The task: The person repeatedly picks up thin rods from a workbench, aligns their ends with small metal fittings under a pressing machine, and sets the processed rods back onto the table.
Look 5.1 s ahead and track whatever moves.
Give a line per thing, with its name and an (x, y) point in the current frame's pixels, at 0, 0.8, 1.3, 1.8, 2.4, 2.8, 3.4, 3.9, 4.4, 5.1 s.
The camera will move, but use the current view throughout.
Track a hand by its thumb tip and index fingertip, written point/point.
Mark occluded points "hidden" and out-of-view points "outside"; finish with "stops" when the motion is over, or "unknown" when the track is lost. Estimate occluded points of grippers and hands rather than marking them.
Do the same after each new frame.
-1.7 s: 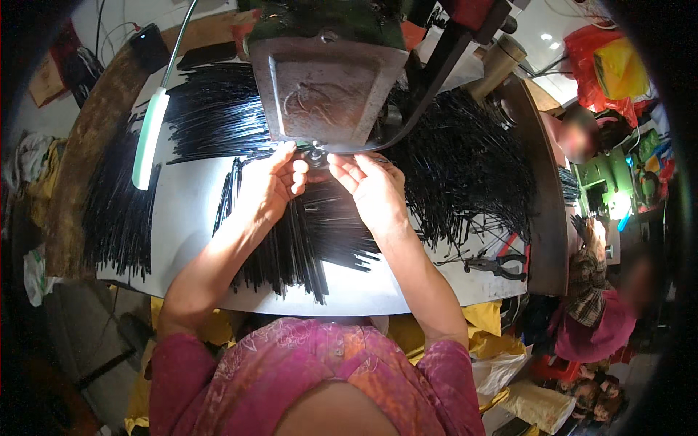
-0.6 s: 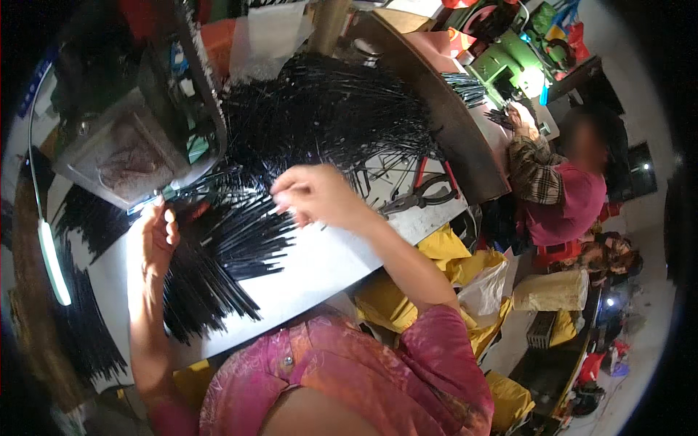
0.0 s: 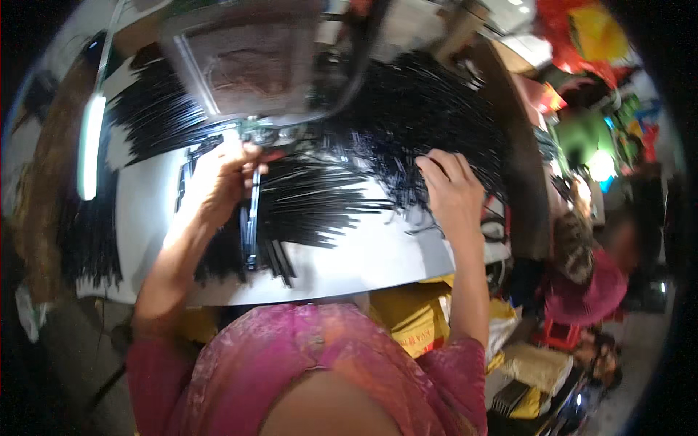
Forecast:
black folding umbrella rib: (254, 202) (231, 194) (233, 198) (238, 198) (232, 198) (228, 197) (217, 197) (139, 206) stops
thin black wire rod: hidden (325, 196) (323, 192) (324, 196) (296, 206) (285, 205) (245, 215) (140, 222) stops
left hand: (253, 149)/(256, 151) (253, 168)/(259, 142) (258, 169)/(261, 134) (260, 169)/(261, 134) (263, 157)/(248, 153) (260, 152)/(244, 149) (250, 151)/(237, 148) (264, 187)/(263, 186) (286, 189)/(291, 179) (296, 183)/(306, 172)
right hand: (428, 173)/(424, 162) (280, 136)/(278, 148) (276, 133)/(272, 142) (276, 138)/(273, 144) (272, 140)/(270, 151) (267, 139)/(266, 152) (348, 143)/(346, 152) (361, 170)/(363, 168) (330, 162)/(333, 162) (361, 246)/(359, 238)

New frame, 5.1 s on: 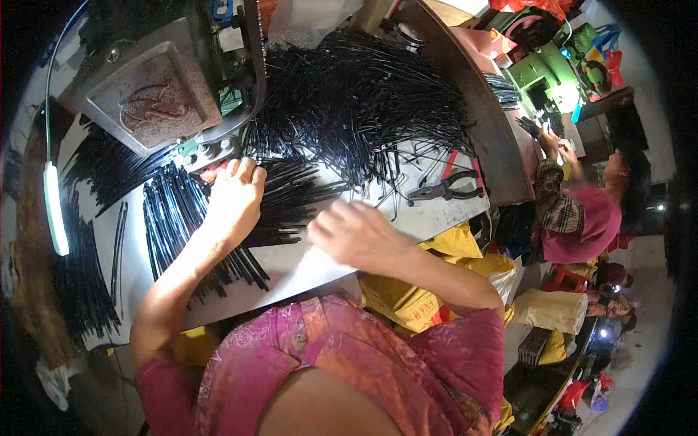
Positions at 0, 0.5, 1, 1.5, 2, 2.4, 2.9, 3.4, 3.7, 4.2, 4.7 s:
black folding umbrella rib: hidden hidden (221, 208) (224, 219) (237, 212) (213, 209) (210, 240) (160, 259) (184, 182) (194, 167) (197, 167)
left hand: (251, 189)/(257, 176) (252, 191)/(253, 182) (229, 180)/(234, 169) (229, 180)/(233, 184) (235, 196)/(236, 201) (200, 207)/(201, 211) (196, 249)/(193, 248) (157, 262)/(151, 267) (185, 181)/(189, 174) (192, 168)/(195, 160) (195, 169)/(198, 162)
right hand: (327, 234)/(323, 227) (391, 166)/(387, 161) (327, 166)/(321, 156) (252, 167)/(251, 166) (240, 171)/(247, 179) (246, 201)/(259, 203) (264, 248)/(271, 239) (289, 247)/(299, 245) (255, 188)/(262, 181) (222, 152)/(218, 159) (221, 153)/(218, 158)

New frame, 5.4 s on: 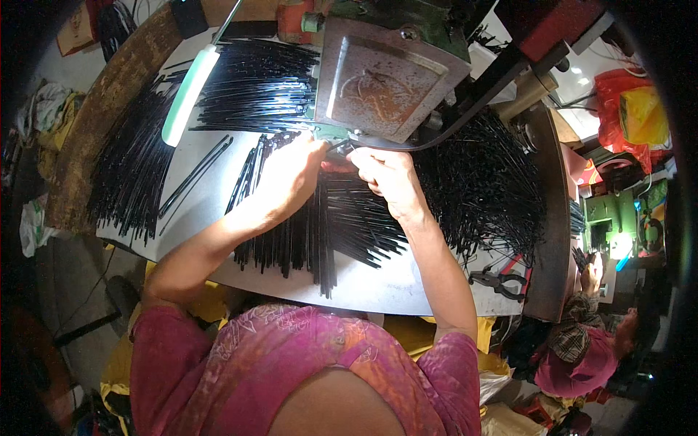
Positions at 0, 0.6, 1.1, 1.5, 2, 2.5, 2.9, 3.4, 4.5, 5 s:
black folding umbrella rib: (325, 150) (363, 156) (395, 162) (383, 150) (380, 149) (378, 147) (339, 145) (340, 189) (344, 141) (343, 141)
short black rod: hidden (371, 189) (372, 225) stops
left hand: (318, 155)/(328, 142) (262, 163)/(252, 162) (281, 162)/(278, 161) (323, 155)/(327, 144) (319, 157)/(323, 151) (309, 160)/(325, 141) (307, 158)/(310, 144) (332, 202)/(327, 212) (329, 131)/(332, 139) (325, 134)/(331, 143)
right hand: (359, 156)/(350, 159) (370, 166)/(360, 176) (389, 162)/(383, 164) (380, 152)/(378, 145) (375, 152)/(373, 140) (379, 150)/(375, 140) (384, 157)/(379, 155) (343, 171)/(337, 170) (391, 150)/(376, 142) (390, 151)/(377, 145)

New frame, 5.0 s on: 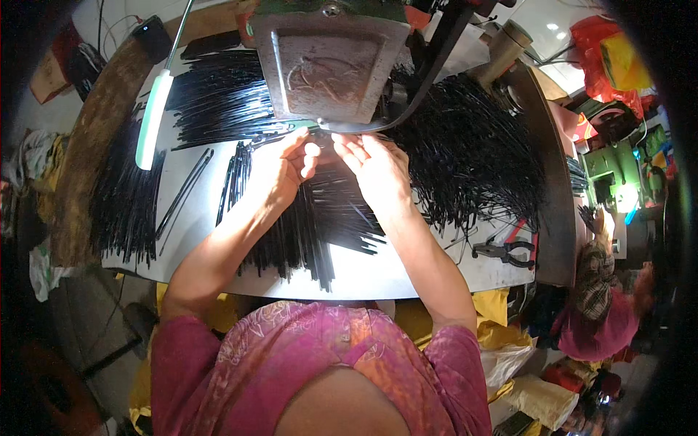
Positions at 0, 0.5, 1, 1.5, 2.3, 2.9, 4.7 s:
black folding umbrella rib: (318, 133) (317, 133) (316, 134) (312, 165) (286, 198) (287, 202) (296, 197)
left hand: (299, 130)/(307, 137) (299, 130)/(307, 138) (291, 133)/(299, 133) (274, 142)/(288, 140) (313, 165)/(312, 142) (311, 172)/(316, 143) (316, 168)/(322, 146)
right hand: (368, 135)/(354, 131) (364, 135)/(352, 133) (366, 134)/(353, 135) (470, 210)/(466, 198) (340, 150)/(334, 148) (339, 142)/(330, 147) (329, 142)/(324, 149)

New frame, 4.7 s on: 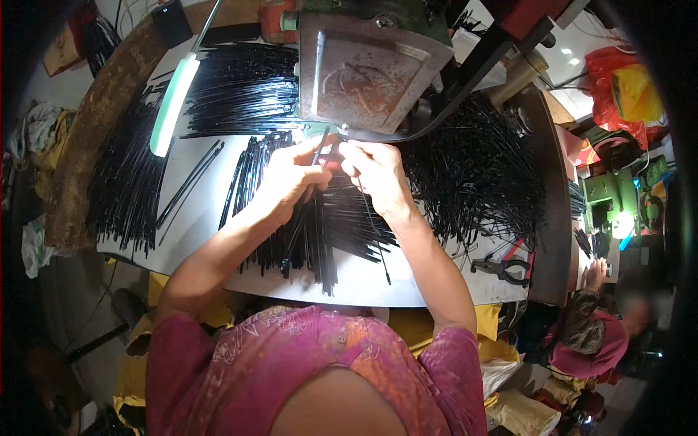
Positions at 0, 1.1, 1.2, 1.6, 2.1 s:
black folding umbrella rib: (305, 198) (288, 189) (290, 187) (302, 195) (301, 198)
thin black wire rod: (369, 216) (367, 219) (362, 220) (341, 213) (319, 216)
left hand: (329, 172)/(336, 150) (313, 169)/(304, 176) (313, 168)/(304, 176) (327, 163)/(324, 168) (327, 161)/(320, 167)
right hand: (344, 147)/(339, 153) (349, 158)/(343, 162) (347, 161)/(343, 163) (339, 150)/(335, 158) (342, 153)/(336, 163)

